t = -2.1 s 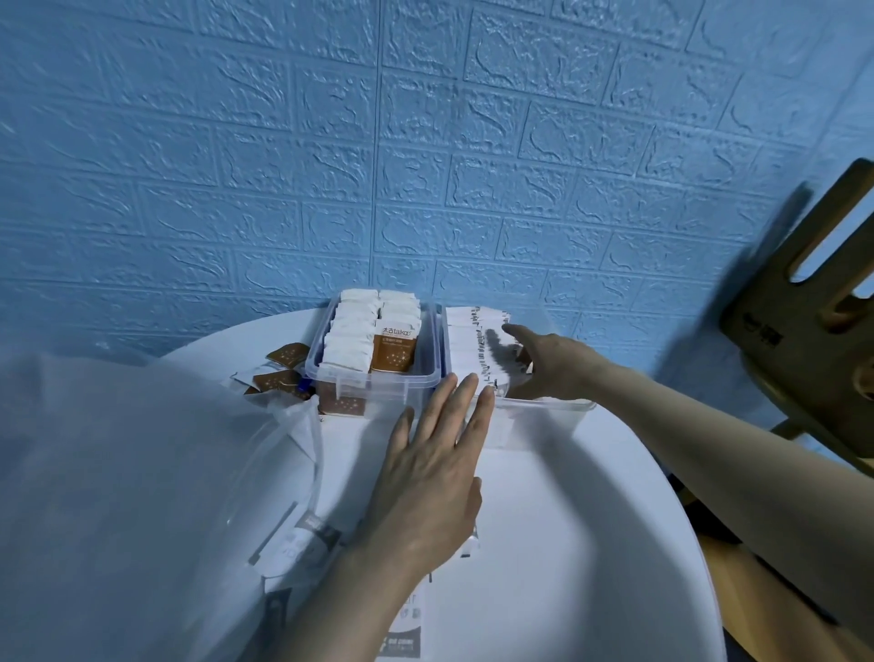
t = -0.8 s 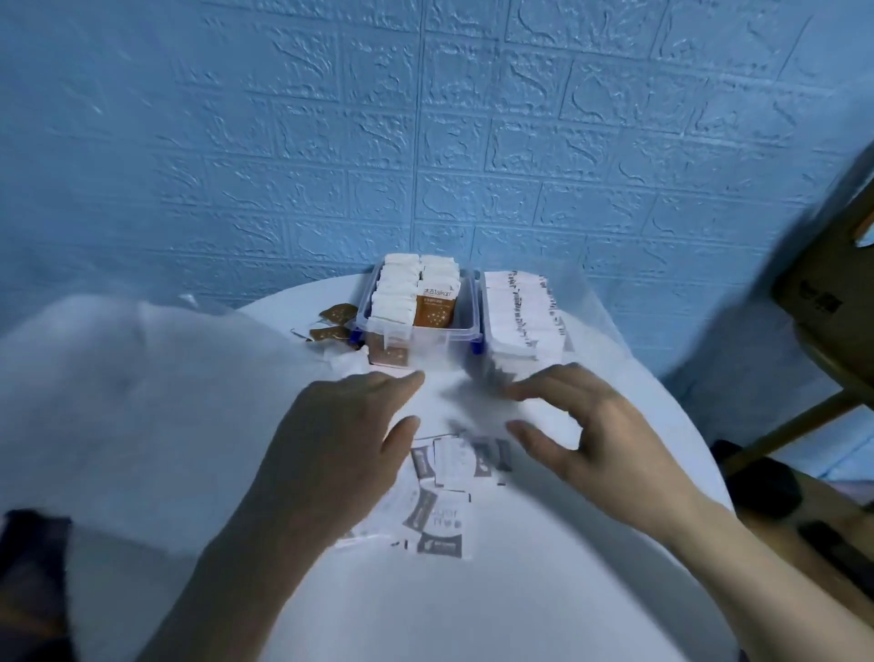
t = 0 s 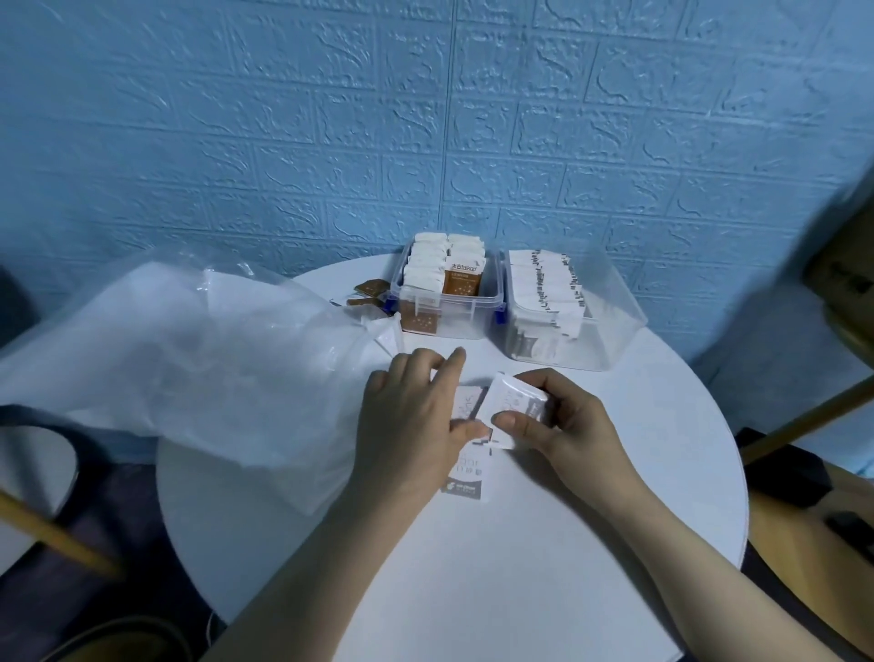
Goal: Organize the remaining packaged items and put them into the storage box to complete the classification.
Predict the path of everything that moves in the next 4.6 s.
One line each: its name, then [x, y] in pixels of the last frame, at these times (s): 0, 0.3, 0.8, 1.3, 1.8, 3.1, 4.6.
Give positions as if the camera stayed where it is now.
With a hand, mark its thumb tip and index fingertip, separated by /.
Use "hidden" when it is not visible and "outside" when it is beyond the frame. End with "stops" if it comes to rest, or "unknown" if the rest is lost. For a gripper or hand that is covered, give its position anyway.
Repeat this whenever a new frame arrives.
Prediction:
stack of white sugar packets: [512, 403] [522, 406] [531, 402] [471, 513] [459, 529] [459, 508] [447, 517]
left hand: [490, 422]/[465, 349] [503, 418]/[478, 380] [480, 460]/[461, 420] [472, 528]/[457, 512] [466, 543]/[442, 544] [455, 532]/[440, 518] [467, 532]/[382, 550]
right hand: [496, 418]/[504, 400] [512, 409]/[513, 399] [525, 395]/[531, 403] [497, 514]/[467, 496] [515, 442]/[516, 403] [491, 520]/[497, 528] [478, 501]/[491, 501]

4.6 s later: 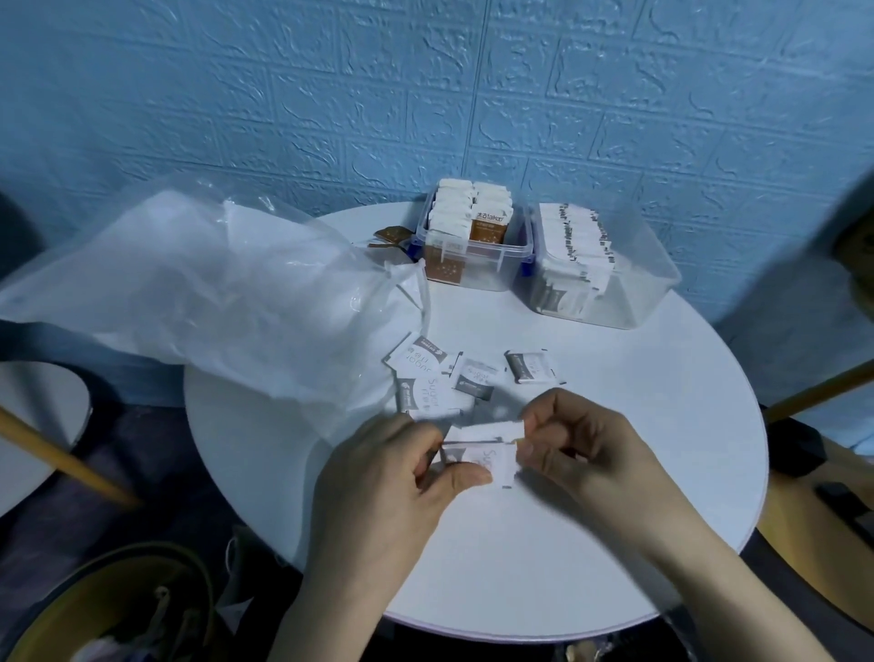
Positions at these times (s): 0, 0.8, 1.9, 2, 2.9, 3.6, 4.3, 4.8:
stack of white sugar packets: [482, 453] [489, 469] [503, 483] [502, 478] [493, 463] [487, 468] [482, 463] [482, 463]
left hand: [503, 467]/[418, 480] [496, 491]/[474, 439] [517, 522]/[483, 465] [515, 516]/[484, 461] [495, 508]/[498, 430] [489, 491]/[487, 434] [495, 497]/[490, 437] [498, 488]/[490, 437]
right hand: [509, 442]/[524, 442] [526, 384]/[540, 358] [503, 425]/[515, 399] [487, 446]/[504, 400] [524, 449]/[542, 458] [524, 476]/[500, 455] [495, 367]/[502, 351] [478, 387]/[494, 356]

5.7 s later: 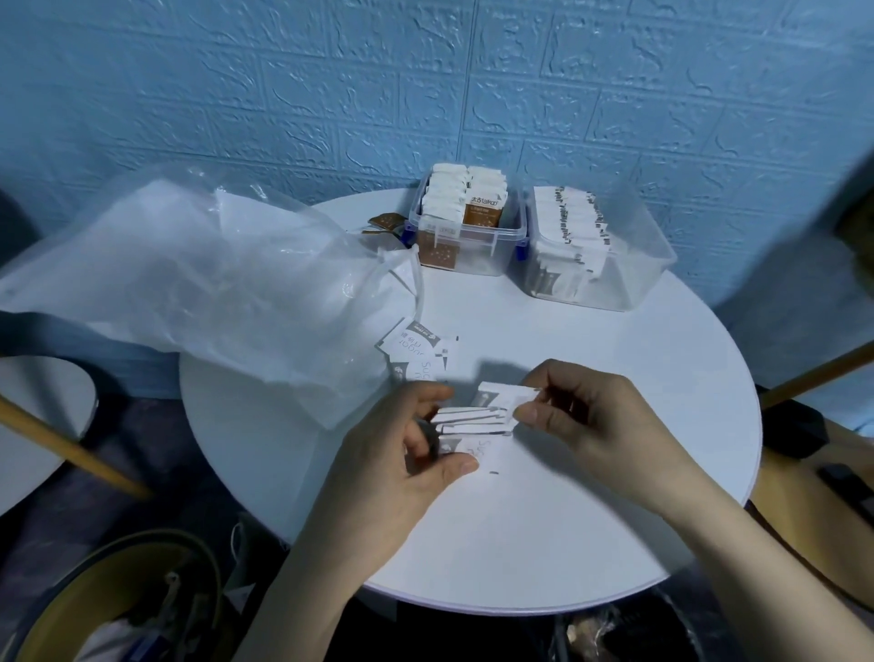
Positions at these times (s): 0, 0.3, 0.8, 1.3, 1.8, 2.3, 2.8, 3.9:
stack of white sugar packets: [478, 427] [476, 428] [487, 432] [584, 319] [622, 218] [622, 237] [602, 259] [593, 244]
left hand: [472, 460]/[459, 398] [470, 464]/[468, 403] [481, 466]/[491, 411] [570, 355]/[573, 310] [616, 230]/[623, 198] [614, 251]/[620, 224] [592, 263]/[600, 250] [587, 227]/[560, 257]
right hand: [516, 408]/[522, 417] [528, 430]/[486, 402] [493, 461]/[492, 429] [589, 351]/[606, 319] [627, 240]/[646, 212] [623, 253]/[636, 226] [603, 263]/[609, 262] [583, 275]/[569, 206]

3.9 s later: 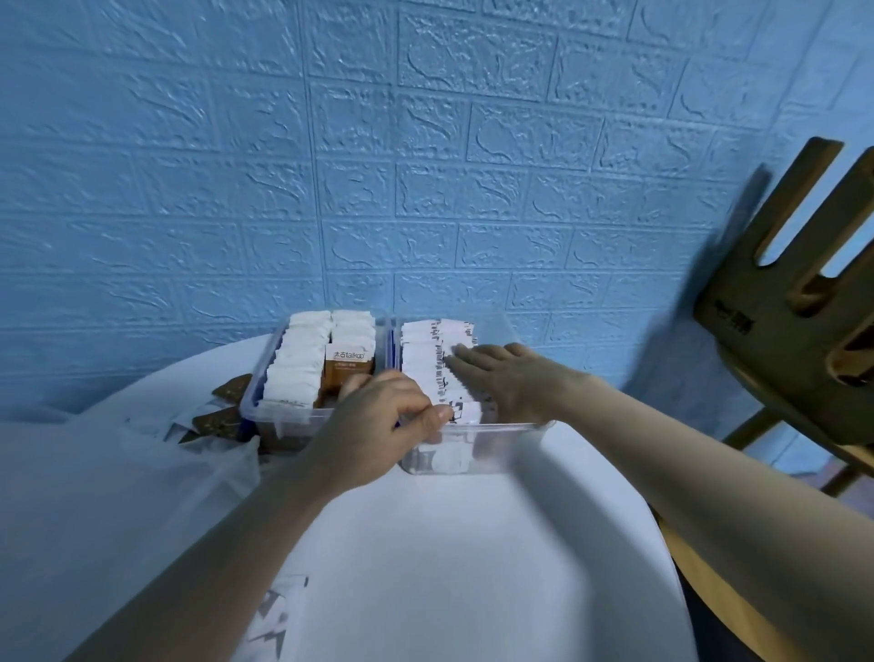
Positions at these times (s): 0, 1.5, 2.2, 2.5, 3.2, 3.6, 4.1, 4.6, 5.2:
small bunch of white sugar packets: [273, 621] [273, 621] [273, 621] [273, 621] [273, 621] [250, 643] outside outside outside
left hand: [451, 403]/[429, 435] [464, 433]/[440, 435] [447, 446]/[431, 429] [445, 447]/[431, 426] outside/[189, 644] outside outside outside outside
right hand: [469, 426]/[443, 348] [473, 424]/[454, 361] [514, 396]/[492, 374] [514, 392]/[478, 375] outside/[281, 592] [209, 651]/[224, 559] outside [369, 659]/outside outside

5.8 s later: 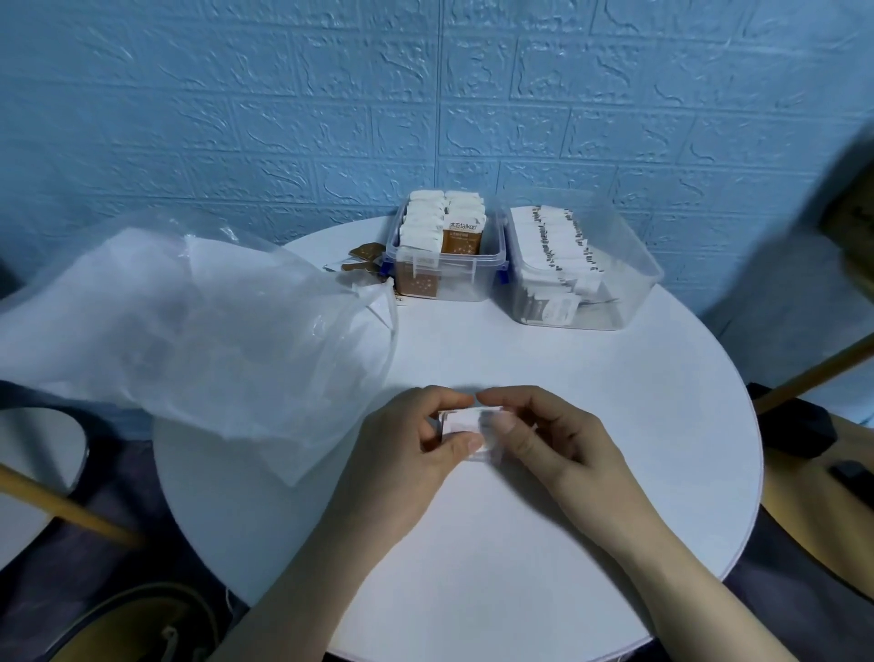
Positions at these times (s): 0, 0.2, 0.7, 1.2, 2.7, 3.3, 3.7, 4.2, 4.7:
small bunch of white sugar packets: [471, 430] [486, 428] [584, 269] [579, 264] [587, 268] [595, 274] [597, 283] [589, 281] [582, 279]
left hand: [476, 432]/[476, 404] [485, 433]/[484, 412] [584, 264]/[588, 252] [579, 246]/[579, 239] [589, 263]/[584, 248] [590, 273]/[589, 260] [604, 275]/[594, 273] [605, 296]/[607, 259] [596, 290]/[593, 260]
right hand: [492, 417]/[475, 403] [497, 442]/[482, 404] [605, 278]/[614, 250] [615, 264]/[608, 265] [601, 298]/[594, 295] [647, 254]/[595, 252] [618, 269]/[592, 278] [632, 246]/[582, 267] [628, 249]/[591, 259]

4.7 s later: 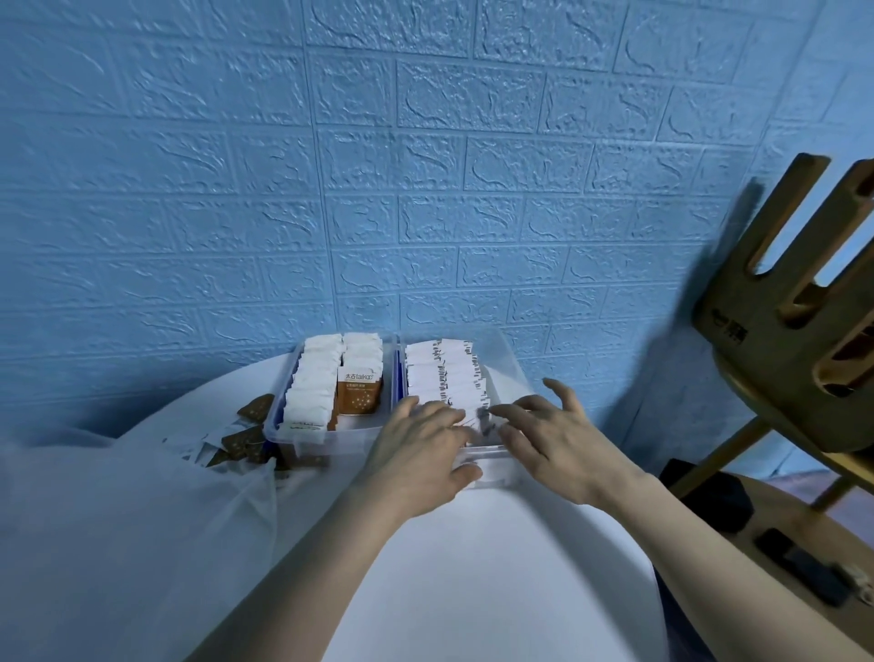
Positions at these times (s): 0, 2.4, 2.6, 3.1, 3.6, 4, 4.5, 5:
brown and white sugar packet: hidden [200, 469] [200, 469] [251, 460] [225, 484] [237, 494] [176, 484] [166, 489]
brown and white sugar packet: hidden hidden hidden hidden hidden hidden [258, 479] [257, 511]
left hand: [489, 457]/[486, 416] [92, 633]/[115, 581] [208, 468]/[196, 422] [280, 471]/[271, 419] [258, 502]/[228, 457] [250, 497]/[235, 472] [176, 487]/[165, 452] [195, 501]/[170, 461]
right hand: [509, 425]/[484, 413] outside/[204, 623] [202, 571]/[215, 547] [291, 444]/[299, 423] [247, 511]/[246, 492] [260, 514]/[275, 478] [239, 506]/[244, 454] [250, 534]/[250, 470]

